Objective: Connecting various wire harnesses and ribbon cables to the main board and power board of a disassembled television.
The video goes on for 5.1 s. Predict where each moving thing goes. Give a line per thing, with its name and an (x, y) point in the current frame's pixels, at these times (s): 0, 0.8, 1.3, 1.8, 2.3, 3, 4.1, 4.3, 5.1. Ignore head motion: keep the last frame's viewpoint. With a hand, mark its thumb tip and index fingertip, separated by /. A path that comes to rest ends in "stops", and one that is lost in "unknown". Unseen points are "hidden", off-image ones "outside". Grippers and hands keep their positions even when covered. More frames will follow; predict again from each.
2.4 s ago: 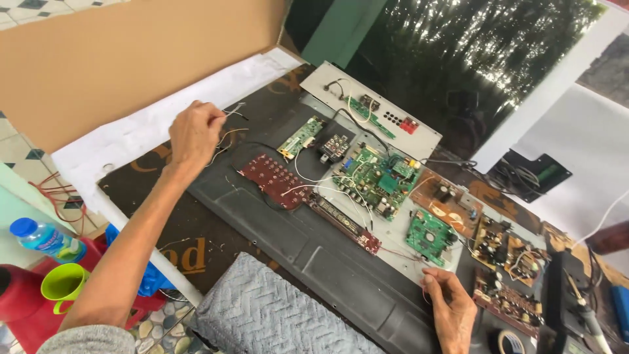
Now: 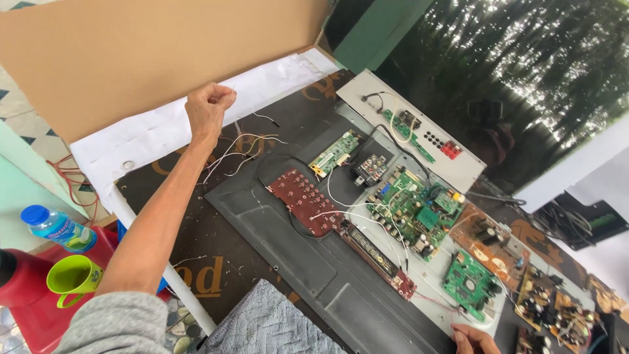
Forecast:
short white wire: (237, 124) (487, 336) (488, 344) outside (491, 352) (485, 342) (486, 338) (484, 340) (475, 342)
left hand: (234, 98)/(234, 97) (492, 334)/(483, 341) (481, 349)/outside (477, 352)/outside (471, 350)/(463, 349) (468, 332)/(463, 335) (463, 323)/(463, 327) (474, 336)/(474, 339) (470, 333)/(464, 336)

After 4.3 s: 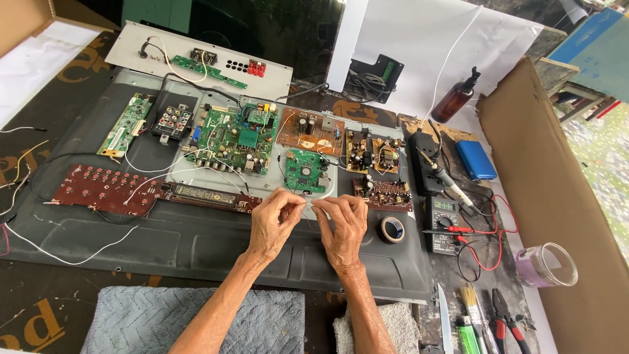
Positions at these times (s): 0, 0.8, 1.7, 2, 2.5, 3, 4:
left hand: (305, 202)/(305, 204) (302, 202)/(301, 207) (304, 205)/(307, 199) (302, 205)/(303, 206) (298, 204)/(300, 204) (302, 203)/(307, 201) (292, 201)/(298, 199)

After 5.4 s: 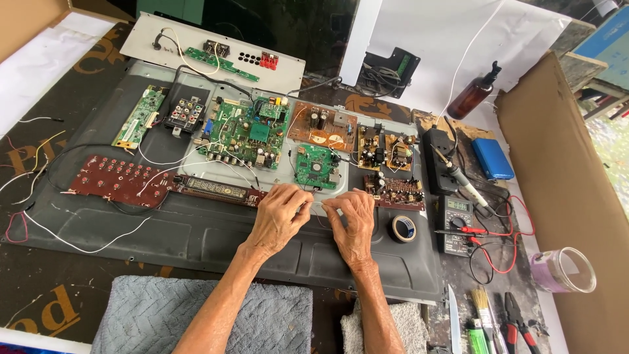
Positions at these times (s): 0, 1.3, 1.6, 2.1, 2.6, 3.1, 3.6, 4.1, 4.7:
short white wire: (318, 202) (318, 203) (317, 203) (318, 203) (315, 205) (317, 200) (318, 202) (325, 196) (369, 150)
left hand: (308, 199)/(311, 202) (310, 199)/(310, 196) (310, 199)/(310, 202) (309, 198)/(307, 203) (301, 202)/(300, 209) (298, 191)/(303, 191) (311, 197)/(310, 201) (278, 179)/(284, 176) (275, 180)/(284, 174)
right hand: (325, 203)/(325, 203) (324, 203)/(326, 206) (323, 203)/(326, 207) (324, 203)/(326, 207) (321, 204)/(323, 210) (324, 203)/(325, 208) (325, 202)/(326, 207) (332, 200)/(334, 202) (372, 151)/(373, 154)

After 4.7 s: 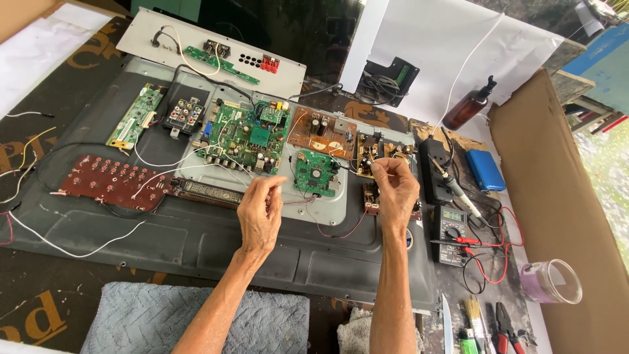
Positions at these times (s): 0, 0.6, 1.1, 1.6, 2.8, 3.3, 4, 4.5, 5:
short white wire: (371, 160) (381, 162) (409, 157) (436, 158) (402, 162) (373, 156) (371, 155) (391, 149) (461, 161)
right hand: (373, 161)/(374, 164) (381, 165)/(384, 167) (407, 161)/(411, 163) (435, 162)/(437, 163) (403, 165)/(404, 167) (376, 159)/(378, 158) (373, 160)/(376, 159) (392, 157)/(393, 156) (457, 164)/(459, 166)

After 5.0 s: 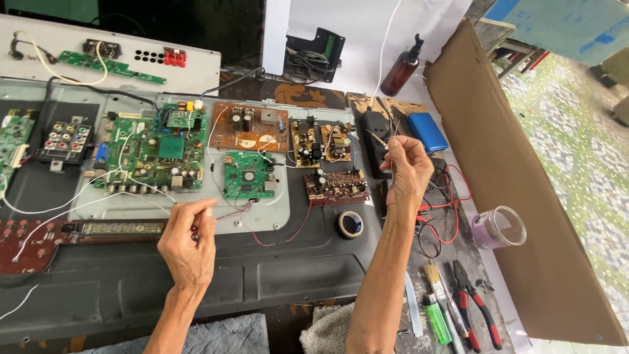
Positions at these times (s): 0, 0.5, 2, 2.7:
short white wire: (394, 134) (395, 134) (347, 134) (334, 142)
left hand: (205, 208)/(214, 203) (207, 210)/(213, 202) (220, 210)/(219, 217) (224, 208)/(222, 214)
right hand: (391, 138)/(394, 140) (395, 139)/(395, 142) (348, 145)/(351, 146) (337, 148)/(340, 148)

